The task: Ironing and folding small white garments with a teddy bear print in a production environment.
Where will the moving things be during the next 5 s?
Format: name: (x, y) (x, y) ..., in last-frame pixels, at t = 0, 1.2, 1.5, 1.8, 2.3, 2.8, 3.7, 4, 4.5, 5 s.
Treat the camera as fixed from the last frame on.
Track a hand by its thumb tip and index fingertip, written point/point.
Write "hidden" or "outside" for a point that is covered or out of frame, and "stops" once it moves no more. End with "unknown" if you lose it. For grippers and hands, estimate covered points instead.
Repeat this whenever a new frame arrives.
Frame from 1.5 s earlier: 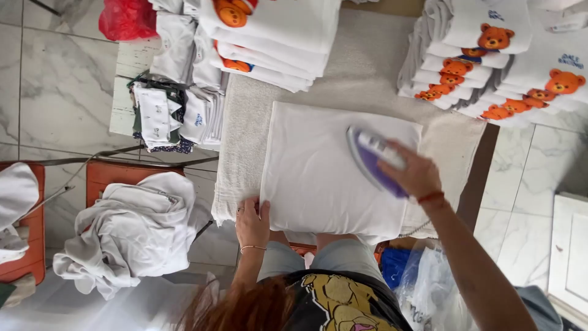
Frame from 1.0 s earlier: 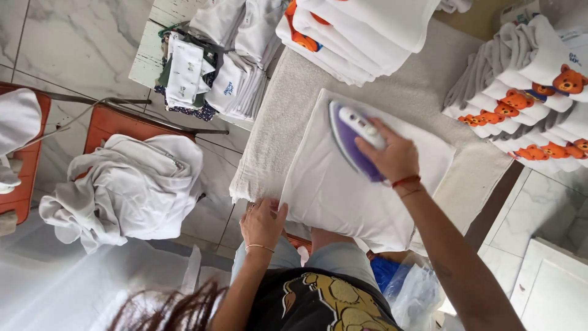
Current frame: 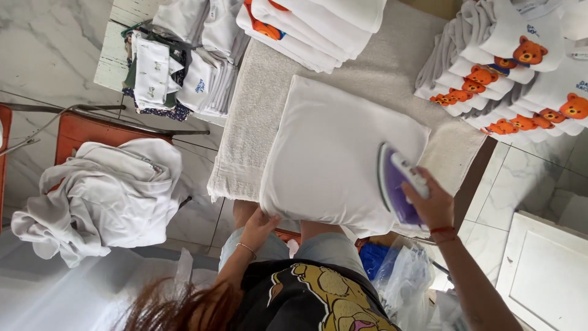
purple and white iron: (404, 184) (500, 243) (559, 275) (559, 275) (559, 275) (559, 275) (459, 221) (402, 212) (398, 212) (342, 195)
white cloth with teddy bear print: (340, 154) (351, 171) (355, 165) (406, 172) (404, 152) (370, 135) (366, 139) stops
left hand: (279, 219)/(273, 210) (302, 216)/(293, 214) (343, 205)/(340, 199) (452, 224)/(450, 214) (397, 135)/(398, 111) (305, 183)/(297, 178) (350, 207)/(349, 210) (318, 201)/(319, 200) (313, 204)/(312, 208) (274, 172)/(271, 174)
right hand: (399, 184)/(415, 168) (457, 206)/(487, 196) (413, 226)/(387, 232) (459, 210)/(432, 212) (493, 207)/(503, 187) (416, 205)/(425, 197) (416, 195)/(426, 178) (370, 210)/(370, 191) (383, 220)/(379, 205) (332, 202)/(328, 181)

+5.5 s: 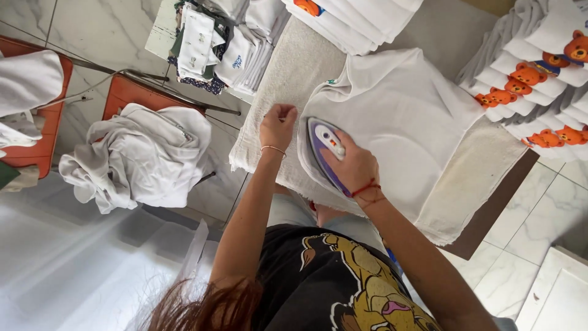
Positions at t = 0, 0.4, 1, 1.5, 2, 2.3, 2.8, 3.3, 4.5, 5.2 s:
purple and white iron: (331, 154) (369, 158) (481, 204) (481, 204) (481, 204) (481, 204) (433, 189) (424, 201) (493, 216) (493, 216)
white cloth with teddy bear print: (390, 133) (390, 133) (390, 133) (390, 133) (390, 133) (390, 133) (390, 133) (390, 133) (390, 133) (387, 183)
left hand: (297, 111)/(293, 110) (298, 111)/(300, 107) (351, 142)/(341, 138) (316, 130)/(311, 126) (278, 125)/(277, 117) (326, 168)/(326, 164) (361, 198)/(356, 202) (300, 190)/(300, 191) (329, 172)/(336, 170) (317, 213)/(322, 203)
right hand: (321, 151)/(333, 131) (357, 156)/(370, 139) (489, 190)/(547, 190) (416, 210)/(425, 211) (416, 213)/(418, 216) (469, 218)/(481, 213) (420, 197)/(428, 177) (409, 218)/(398, 193) (411, 215)/(432, 200) (428, 266)/(427, 252)

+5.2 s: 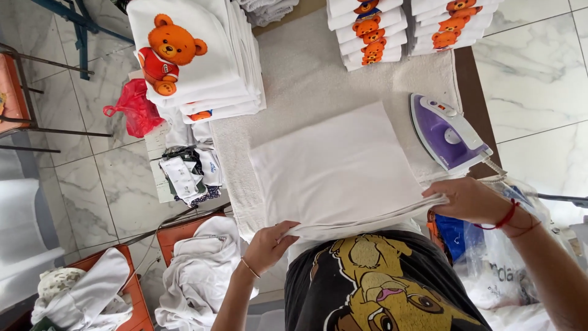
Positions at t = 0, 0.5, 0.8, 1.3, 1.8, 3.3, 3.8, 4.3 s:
white cloth with teddy bear print: (338, 175) (333, 160) (321, 158) (321, 158) (321, 158) (321, 165) (310, 182) (283, 125)
left hand: (296, 237)/(298, 226) (271, 172)/(261, 164) (274, 171)/(277, 157) (262, 198)/(249, 189) (309, 192)/(308, 202) (308, 196)/(309, 199) (310, 193)/(301, 184) (271, 175)/(271, 182)
right hand: (434, 211)/(426, 199) (387, 127)/(392, 121) (376, 121)/(380, 105) (353, 145)/(364, 115) (323, 138)/(323, 129) (399, 102)/(395, 103) (296, 137)/(320, 146) (332, 160)/(330, 136)

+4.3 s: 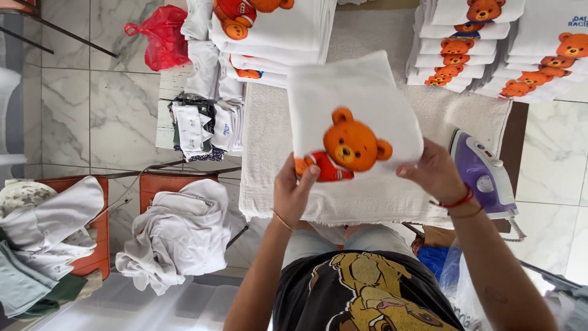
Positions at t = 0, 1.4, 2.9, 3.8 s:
white cloth with teddy bear print: (352, 120) (348, 185) hidden hidden
white cloth with teddy bear print: (173, 237) (173, 237) (173, 237) (133, 269)
left hand: (318, 166)/(312, 172) (318, 188)/(301, 177) (219, 244)/(208, 237) (122, 272)/(127, 274)
right hand: (383, 172)/(388, 146) (369, 183)/(391, 168) (212, 228)/(222, 236) (175, 253)/(183, 253)

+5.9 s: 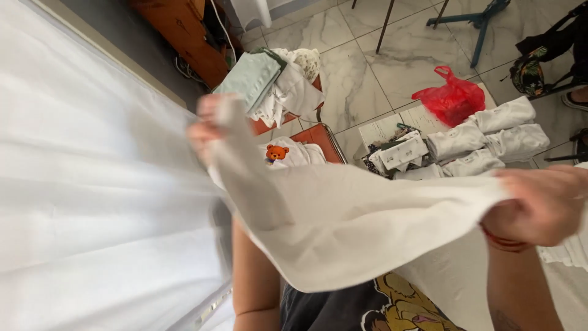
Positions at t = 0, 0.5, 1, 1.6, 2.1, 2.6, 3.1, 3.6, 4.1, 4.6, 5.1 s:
white cloth with teddy bear print: (340, 221) (367, 203) (386, 182) (392, 151) (402, 140) (443, 177) (458, 165) (381, 186) (463, 154) outside outside
left hand: (227, 139)/(220, 148) (397, 156)/(402, 142) (399, 174)/(397, 166) (330, 168)/(328, 163) (294, 130)/(285, 126) (488, 269)/(529, 275) (362, 212)/(375, 193) (309, 178)/(294, 163) (324, 116)/(315, 127) (524, 178)/(504, 177) outside
right hand: (503, 185)/(513, 179) (389, 136)/(409, 142) (426, 170)/(426, 169) (462, 123)/(469, 110) (557, 108)/(578, 91) (469, 71)/(491, 74) (450, 104)/(436, 96) (492, 160)/(438, 160) outside outside outside

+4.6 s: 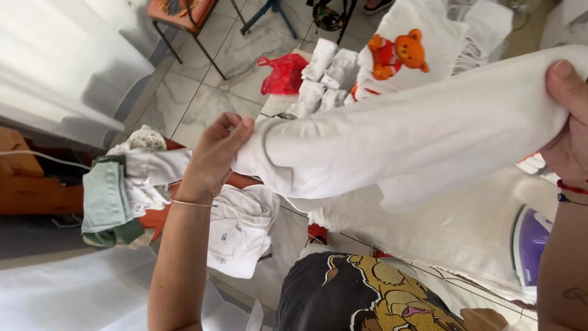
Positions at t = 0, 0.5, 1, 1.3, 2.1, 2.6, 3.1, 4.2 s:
purple and white iron: (531, 246) (531, 246) (531, 246) (531, 246) (531, 246) (531, 246) (531, 246) (441, 232)
white cloth with teddy bear print: (404, 138) (561, 209) (553, 187) (514, 162) (432, 221) (431, 211) (431, 227) (428, 214)
left hand: (248, 122)/(244, 129) (394, 194)/(391, 215) (398, 133)/(384, 125) (419, 80)/(425, 78) (357, 238)/(347, 233) (393, 163)/(379, 162) (377, 268)/(388, 268) (447, 293)/(462, 307)
right hand: (557, 61)/(529, 58) outside outside outside (483, 298)/(495, 303) (493, 185)/(508, 193) outside/(522, 327) (438, 227)/(440, 208)

